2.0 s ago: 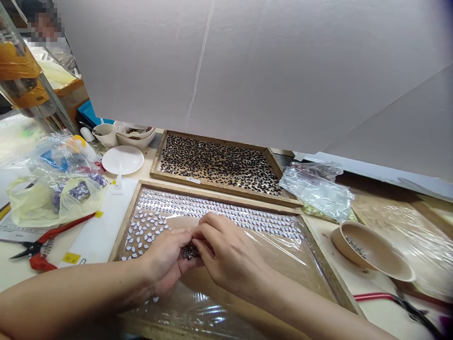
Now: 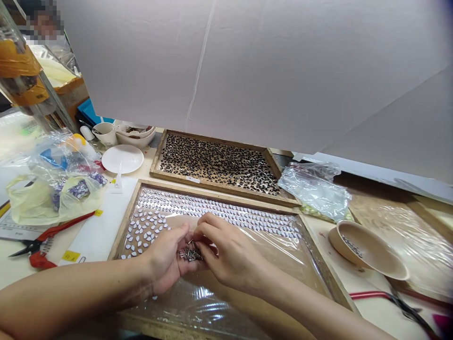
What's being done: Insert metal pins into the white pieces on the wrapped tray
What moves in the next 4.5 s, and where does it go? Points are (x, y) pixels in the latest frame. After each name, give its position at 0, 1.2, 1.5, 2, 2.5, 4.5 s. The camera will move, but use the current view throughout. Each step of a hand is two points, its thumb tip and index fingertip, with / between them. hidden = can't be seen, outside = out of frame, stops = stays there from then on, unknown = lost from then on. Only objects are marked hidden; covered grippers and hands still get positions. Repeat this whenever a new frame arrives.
left hand: (191, 223)/(208, 231) (205, 244)/(219, 244) (207, 251)/(219, 243) (205, 244)/(217, 241) (211, 246)/(215, 246) (193, 221)/(218, 248)
right hand: (204, 241)/(198, 246) (207, 240)/(200, 244) (210, 238)/(204, 241) (210, 226)/(204, 230) (200, 200)/(197, 204) (250, 286)/(227, 275)

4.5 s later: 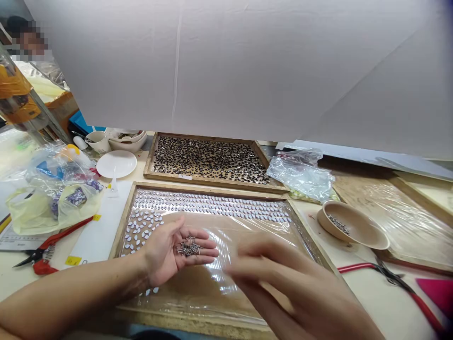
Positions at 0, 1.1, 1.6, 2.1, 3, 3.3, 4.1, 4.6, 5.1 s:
bunch of small metal pins: (189, 248) (194, 261) (190, 259) (191, 261) (192, 260) (192, 261) (187, 250) (185, 251) (188, 257)
left hand: (184, 215)/(208, 237) (198, 231)/(215, 251) (210, 247)/(209, 250) (211, 247)/(209, 254) (205, 242)/(211, 252) (207, 242)/(210, 253) (184, 217)/(207, 233) (184, 219)/(206, 226) (201, 249)/(211, 249)
right hand: (232, 263)/(211, 256) (209, 253)/(196, 251) (213, 246)/(205, 250) (212, 249)/(206, 253) (193, 199)/(190, 204) (190, 200)/(189, 204) (197, 228)/(191, 234) (189, 236)/(183, 242) (198, 206)/(195, 208)

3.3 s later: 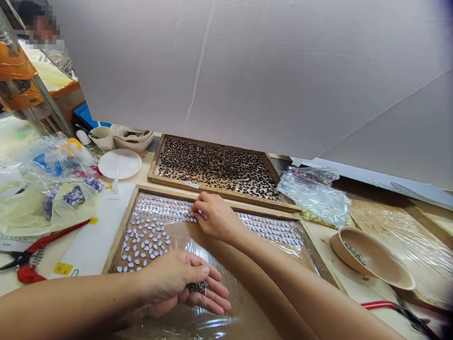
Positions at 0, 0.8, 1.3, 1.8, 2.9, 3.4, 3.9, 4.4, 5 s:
bunch of small metal pins: (198, 286) (193, 272) (190, 272) (194, 281) (196, 281) (196, 277) (198, 280) (199, 282) (198, 277)
left hand: (217, 266)/(219, 279) (192, 232)/(218, 255) (191, 234)/(216, 246) (209, 273)/(221, 274) (218, 272)/(218, 271) (218, 275)/(232, 267) (224, 282)/(223, 269) (222, 276)/(220, 270) (215, 264)/(218, 263)
right hand: (196, 210)/(195, 214) (206, 247)/(198, 253) (197, 256)/(189, 261) (206, 219)/(202, 222) (209, 224)/(203, 227) (214, 258)/(208, 266) (215, 219)/(212, 222) (202, 202)/(201, 207) (203, 202)/(198, 204)

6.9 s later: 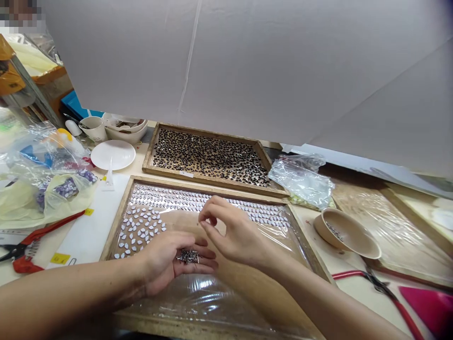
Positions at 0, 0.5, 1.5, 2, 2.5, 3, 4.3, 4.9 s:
left hand: (202, 241)/(213, 244) (207, 252)/(212, 248) (196, 230)/(209, 242) (189, 221)/(205, 228) (192, 223)/(206, 228) (203, 229)/(212, 238) (204, 248)/(209, 246) (203, 239)/(208, 245)
right hand: (207, 220)/(203, 225) (196, 194)/(194, 199) (201, 205)/(194, 205) (189, 237)/(188, 240) (188, 237)/(188, 242) (204, 231)/(201, 235) (200, 202)/(196, 204) (194, 201)/(193, 204)

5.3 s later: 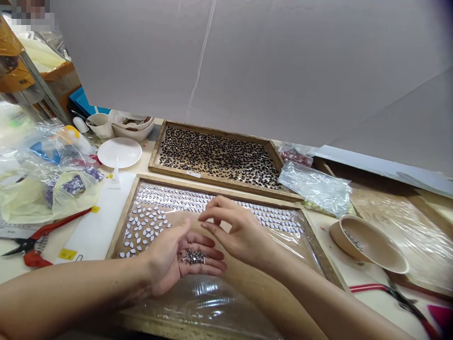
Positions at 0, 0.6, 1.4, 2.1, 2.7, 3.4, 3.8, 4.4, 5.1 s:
bunch of small metal pins: (193, 257) (196, 261) (196, 262) (197, 262) (193, 254) (198, 270) (209, 295) hidden hidden
left hand: (193, 219)/(215, 243) (198, 226)/(212, 246) (218, 251)/(216, 249) (210, 247)/(215, 252) (201, 231)/(212, 247) (206, 239)/(222, 258) (236, 292)/(239, 291) (233, 286)/(222, 282) (235, 281)/(219, 277)
right hand: (206, 219)/(198, 223) (191, 266)/(194, 250) (221, 225)/(216, 228) (201, 206)/(199, 210) (209, 210)/(201, 209) (212, 258)/(201, 260) (225, 288)/(215, 287) (225, 278)/(210, 278) (229, 281)/(217, 280)

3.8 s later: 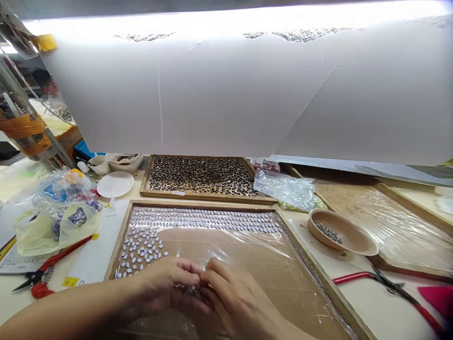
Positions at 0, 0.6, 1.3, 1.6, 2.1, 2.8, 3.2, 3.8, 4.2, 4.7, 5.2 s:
bunch of small metal pins: (188, 289) hidden hidden hidden (182, 280) hidden hidden hidden (182, 271) (174, 252) (174, 254)
left hand: (207, 282)/(212, 283) (205, 278)/(203, 281) (206, 273)/(200, 277) (207, 274)/(203, 280) (205, 272)/(204, 282) (204, 278)/(199, 280) (206, 280)/(203, 291) (206, 288)/(203, 296) (198, 254)/(194, 263) (184, 236)/(187, 241) (184, 238)/(188, 242)
right hand: (208, 289)/(201, 291) (206, 279)/(196, 282) (209, 280)/(198, 279) (207, 278)/(202, 284) (205, 275)/(203, 281) (203, 274)/(203, 279) (205, 274)/(202, 282) (205, 279)/(206, 289) (198, 213)/(196, 216) (190, 208)/(188, 212) (189, 211)/(185, 211)

